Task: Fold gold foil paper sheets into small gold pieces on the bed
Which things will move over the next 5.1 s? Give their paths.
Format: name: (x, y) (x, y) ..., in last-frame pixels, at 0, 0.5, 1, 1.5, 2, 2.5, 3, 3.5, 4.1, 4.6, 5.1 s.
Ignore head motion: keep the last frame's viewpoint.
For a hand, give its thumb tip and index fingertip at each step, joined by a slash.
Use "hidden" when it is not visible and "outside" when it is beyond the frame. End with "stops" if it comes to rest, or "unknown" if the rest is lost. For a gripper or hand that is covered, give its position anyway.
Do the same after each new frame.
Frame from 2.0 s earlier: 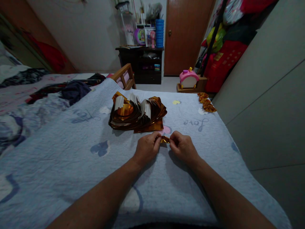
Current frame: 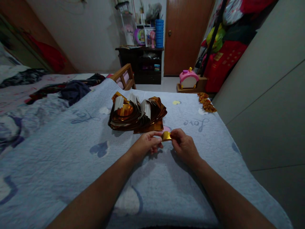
small folded gold foil piece: (166, 136) (165, 140) (166, 144) (166, 143) (166, 143) (167, 150) (167, 147) stops
left hand: (163, 139)/(164, 135) (161, 139)/(160, 138) (163, 143)/(163, 137) (161, 143)/(160, 144) (162, 141)/(158, 144) (163, 145)/(159, 148) (161, 146)/(159, 147) (162, 145)/(160, 146) (164, 143)/(160, 146) stops
right hand: (173, 140)/(170, 137) (171, 143)/(167, 138) (170, 144)/(169, 144) (173, 144)/(173, 143) (173, 144)/(173, 144) (174, 152)/(173, 151) (174, 150)/(173, 148) (173, 152)/(171, 146) (171, 153)/(171, 146) stops

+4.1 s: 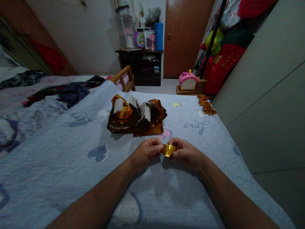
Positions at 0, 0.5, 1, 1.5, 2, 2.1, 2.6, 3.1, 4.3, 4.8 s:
small folded gold foil piece: (168, 150) (168, 150) (169, 150) (168, 152) (166, 152) (166, 152) (167, 151) (168, 152) (168, 150) (170, 142)
left hand: (165, 147)/(160, 149) (165, 145)/(160, 149) (164, 146)/(160, 149) (161, 147)/(159, 149) (160, 148)/(157, 148) (159, 147)/(157, 148) (160, 146)/(158, 148) (160, 149)/(158, 150) (160, 145)/(159, 144) (161, 149)/(168, 149)
right hand: (172, 157)/(171, 149) (171, 157)/(170, 149) (171, 159)/(170, 149) (175, 155)/(172, 151) (175, 153)/(176, 151) (175, 153)/(176, 151) (175, 152)/(176, 150) (176, 152)/(174, 150) (176, 149)/(177, 148) (176, 139)/(177, 138)

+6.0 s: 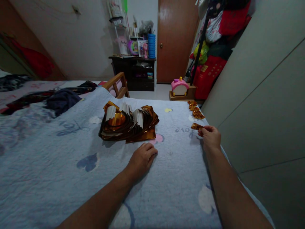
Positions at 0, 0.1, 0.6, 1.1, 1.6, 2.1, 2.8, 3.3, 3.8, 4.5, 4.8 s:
small folded gold foil piece: (197, 128) (201, 124) stops
gold foil paper sheet: hidden hidden hidden hidden hidden hidden hidden (116, 114) (116, 116) (121, 127) (147, 141)
left hand: (155, 153)/(157, 156) (155, 153)/(157, 156) (155, 153)/(157, 156) (155, 153)/(157, 156) (155, 153)/(157, 156) (140, 139)/(140, 139) (130, 132)/(125, 123) (126, 116)/(127, 112) (122, 115)/(125, 114) (124, 127)/(119, 129) (149, 154)/(149, 155)

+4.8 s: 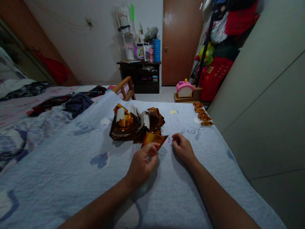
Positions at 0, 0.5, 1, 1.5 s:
gold foil paper sheet: (154, 141) (162, 152) (163, 152) (164, 154)
left hand: (156, 153)/(156, 155) (169, 168)/(166, 164) (154, 149)/(156, 138) (158, 142)/(156, 142)
right hand: (175, 143)/(171, 139) (176, 144)/(171, 145) (170, 145)/(169, 144) (171, 147)/(168, 146)

